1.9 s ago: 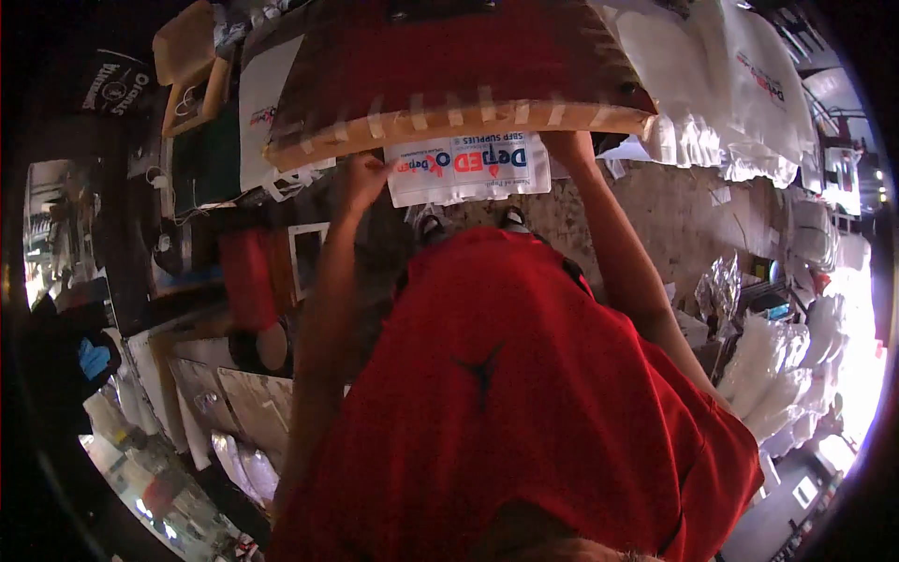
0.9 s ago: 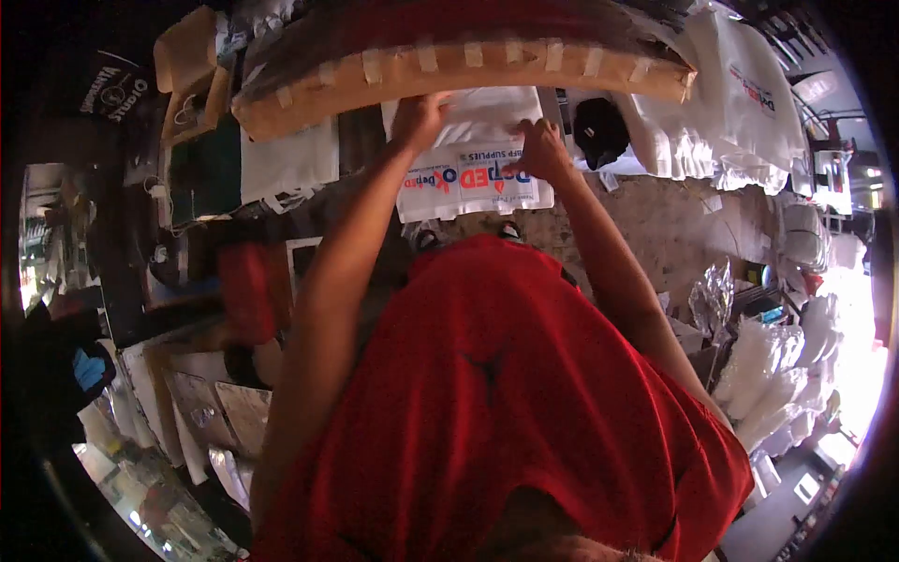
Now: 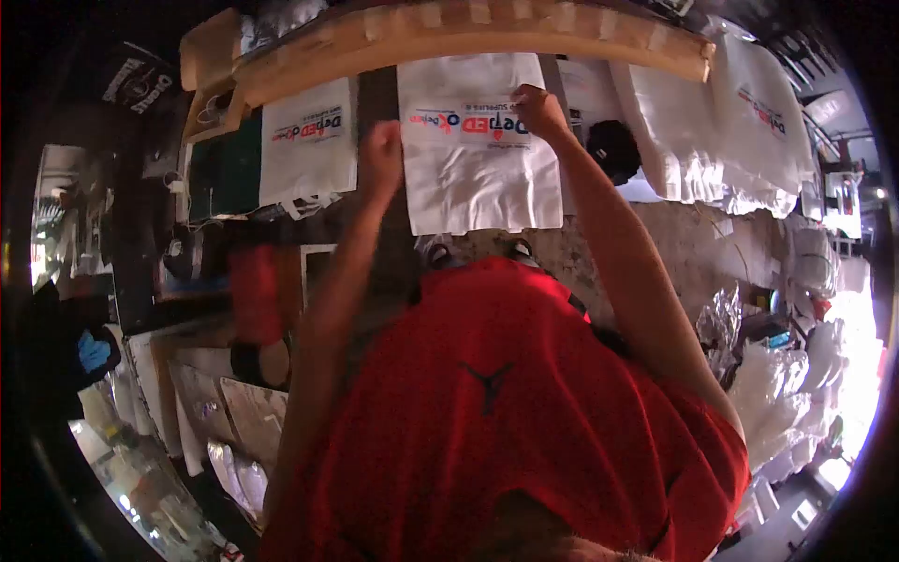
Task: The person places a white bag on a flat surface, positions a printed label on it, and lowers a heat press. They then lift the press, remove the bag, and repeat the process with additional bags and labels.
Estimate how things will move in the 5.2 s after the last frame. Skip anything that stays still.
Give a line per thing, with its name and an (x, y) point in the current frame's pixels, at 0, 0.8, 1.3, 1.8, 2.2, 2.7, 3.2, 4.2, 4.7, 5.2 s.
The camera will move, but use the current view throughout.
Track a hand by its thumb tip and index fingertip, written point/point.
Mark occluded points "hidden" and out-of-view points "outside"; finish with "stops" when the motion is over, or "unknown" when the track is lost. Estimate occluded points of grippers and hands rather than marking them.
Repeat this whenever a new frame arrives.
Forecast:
red heat press top with handle: (471, 20) (471, 20) (471, 20) (471, 20) (471, 20) (471, 20) (471, 20) hidden hidden (517, 103)
left hand: (409, 128)/(406, 121) (501, 182)/(480, 137) unknown
right hand: (512, 103)/(512, 94) (519, 101)/(521, 88) (506, 169)/(523, 136) (508, 169)/(525, 135) (540, 152)/(548, 136) (513, 168)/(533, 137) (509, 171)/(535, 138) unknown

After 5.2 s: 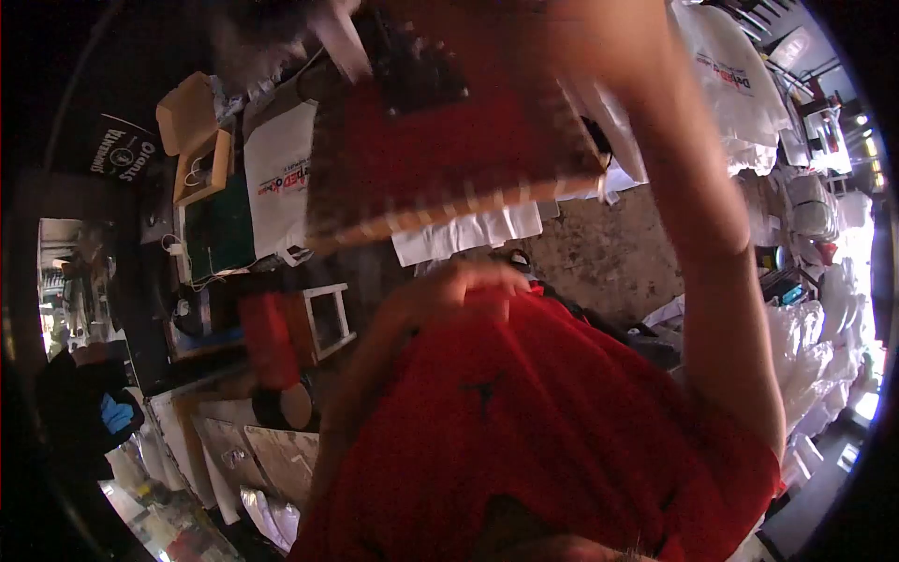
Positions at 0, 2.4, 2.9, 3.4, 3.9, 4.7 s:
red heat press top with handle: (442, 133) (526, 166) stops

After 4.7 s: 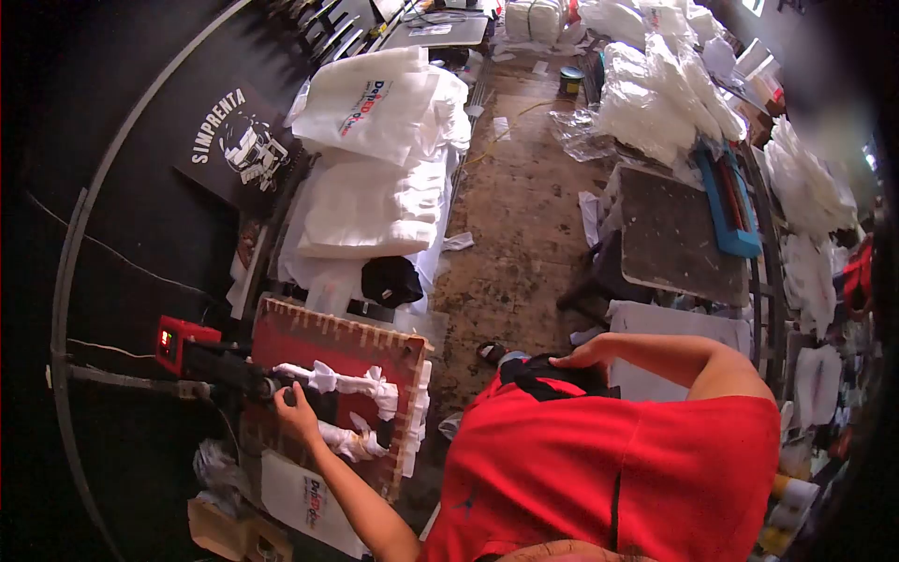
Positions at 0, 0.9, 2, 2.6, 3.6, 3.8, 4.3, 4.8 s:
red heat press top with handle: (337, 393) (337, 385) (324, 381) (315, 400) (332, 401) (322, 407) (317, 412) (318, 403)
left hand: (295, 380)/(286, 384) (298, 382)/(285, 385) (296, 388)/(275, 386) (283, 396)/(264, 405) (281, 396)/(279, 397) (281, 395)/(279, 408) (328, 447)/(326, 452) (441, 481)/(447, 489)
right hand: (548, 360)/(564, 378) (370, 429)/(371, 420) (372, 431)/(374, 422) (360, 433)/(364, 425) (366, 435)/(370, 425) (355, 441)/(357, 431) (351, 438)/(353, 434) (383, 303)/(364, 287)

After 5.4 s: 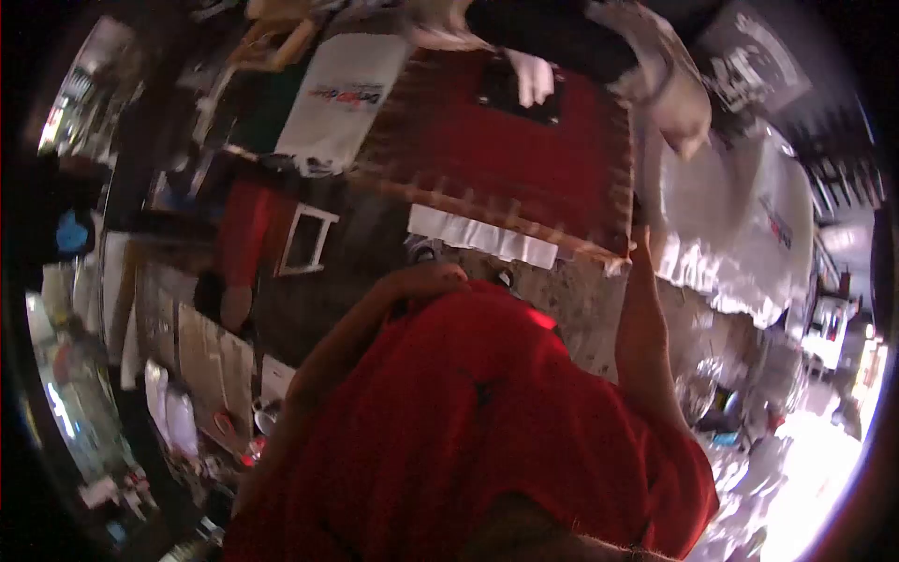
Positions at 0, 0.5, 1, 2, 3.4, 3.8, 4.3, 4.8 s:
printed DepEd transfer label: hidden hidden hidden (510, 144) (510, 144) (510, 144) (476, 131) (396, 114)
white tote bag: (482, 236) (482, 236) (482, 236) (482, 236) (482, 236) (501, 168) (491, 157) (349, 121)
black cloth: hidden (609, 296) (563, 264) (481, 155) (612, 194) (624, 200) stops
left hand: (461, 283)/(464, 276) (548, 299)/(567, 286) (570, 276)/(582, 246) (462, 240)/(470, 204) (469, 241)/(473, 207) (539, 270)/(560, 223) (472, 163)/(474, 167) (271, 100)/(283, 96)
right hand: (618, 215)/(625, 206) (637, 310)/(629, 287) (584, 265)/(569, 253) (467, 139)/(473, 125) (617, 164)/(632, 163) (626, 199)/(640, 197) (595, 212)/(591, 211) (424, 196)/(428, 193)

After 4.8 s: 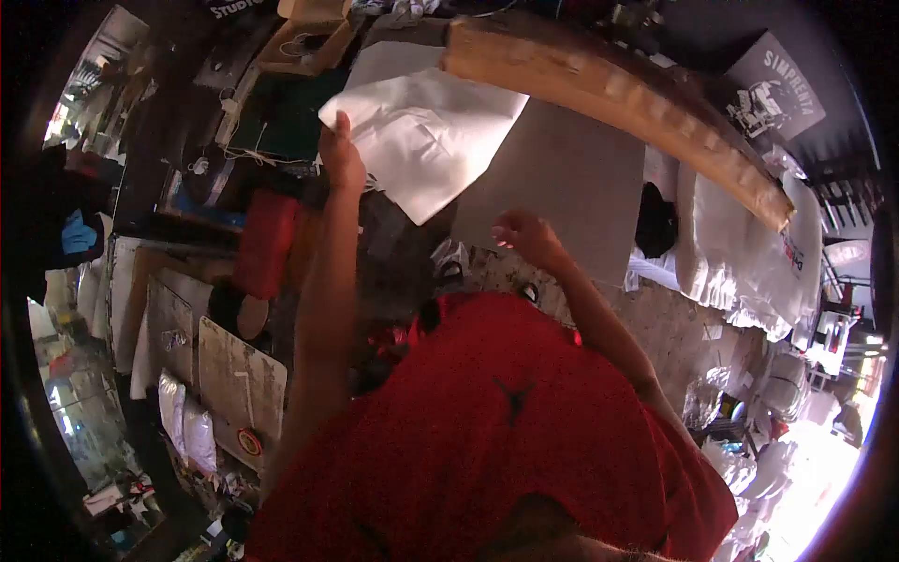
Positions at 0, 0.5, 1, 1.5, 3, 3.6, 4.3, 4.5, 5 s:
printed DepEd transfer label: (479, 140) (409, 124) (359, 115) (361, 137) (398, 108) stops
white tote bag: (421, 140) (314, 79) (356, 115) (356, 122) (407, 135) stops
white tote bag with DepEd print: (780, 253) (780, 253) (780, 253) (780, 253) (780, 253) (780, 253) (801, 252) (803, 262) (800, 248)
left hand: (338, 109)/(346, 105) (281, 27)/(286, 30) (384, 178)/(385, 157) (297, 184)/(309, 179) (363, 207)/(353, 196) (447, 298)/(444, 300) (474, 297)/(469, 307) (478, 299)/(473, 309) (479, 289)/(471, 297)
right hand: (499, 225)/(499, 221) (400, 176)/(402, 178) (398, 156)/(401, 156) (396, 174)/(402, 173) (683, 269)/(682, 271) (709, 267)/(720, 272) (846, 275)/(846, 270) (819, 298)/(821, 299) (787, 274)/(782, 282)

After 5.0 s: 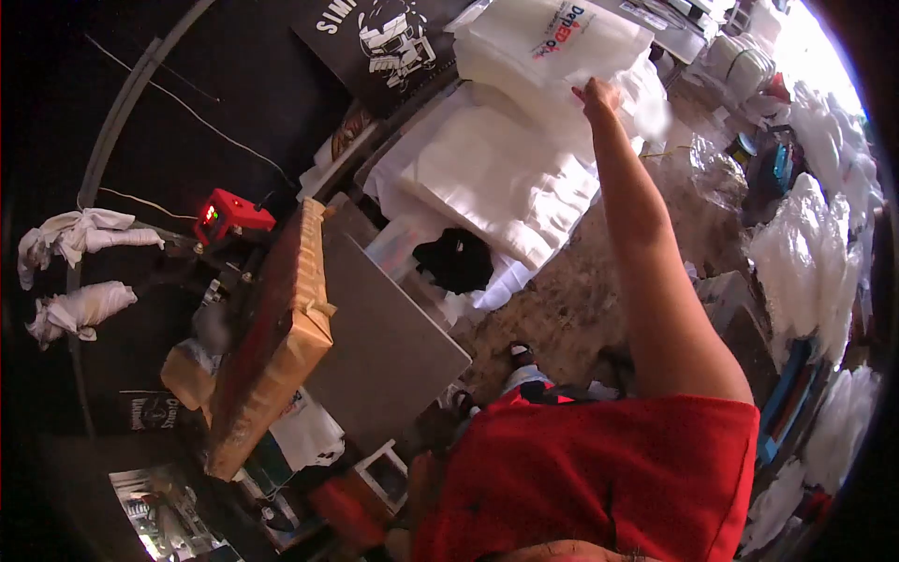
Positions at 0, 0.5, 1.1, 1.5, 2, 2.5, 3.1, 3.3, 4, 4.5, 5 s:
red heat press top with handle: (274, 330) (274, 330) (274, 330) (274, 330) (274, 330) (274, 330) (274, 330) (274, 330) (274, 330) (274, 330) (296, 341)
white tote bag with DepEd print: (555, 49) (552, 68) stops
plain white tote bag: (499, 176) (489, 175) (491, 181) (498, 159) (548, 303) (442, 364) (370, 366) (377, 364) (375, 363) (371, 365) (385, 380)
left hand: (427, 448)/(432, 454) (439, 446)/(443, 451) (440, 447)/(442, 448) (446, 451)/(449, 444) (403, 349)/(477, 334) (389, 370)/(400, 364) (339, 390)/(325, 384) (341, 391)/(325, 386) (355, 415)/(349, 414) (137, 487)/(138, 476) (92, 341)/(87, 345)
right hand: (584, 79)/(595, 87) (535, 211)/(542, 190) (518, 251)/(521, 213) (552, 188)/(548, 177) (642, 321)/(630, 303) (524, 434)/(504, 415) (446, 435)/(454, 434) (460, 428)/(467, 424) (448, 380)/(451, 378) (449, 379)/(455, 380) (494, 305)/(496, 318)

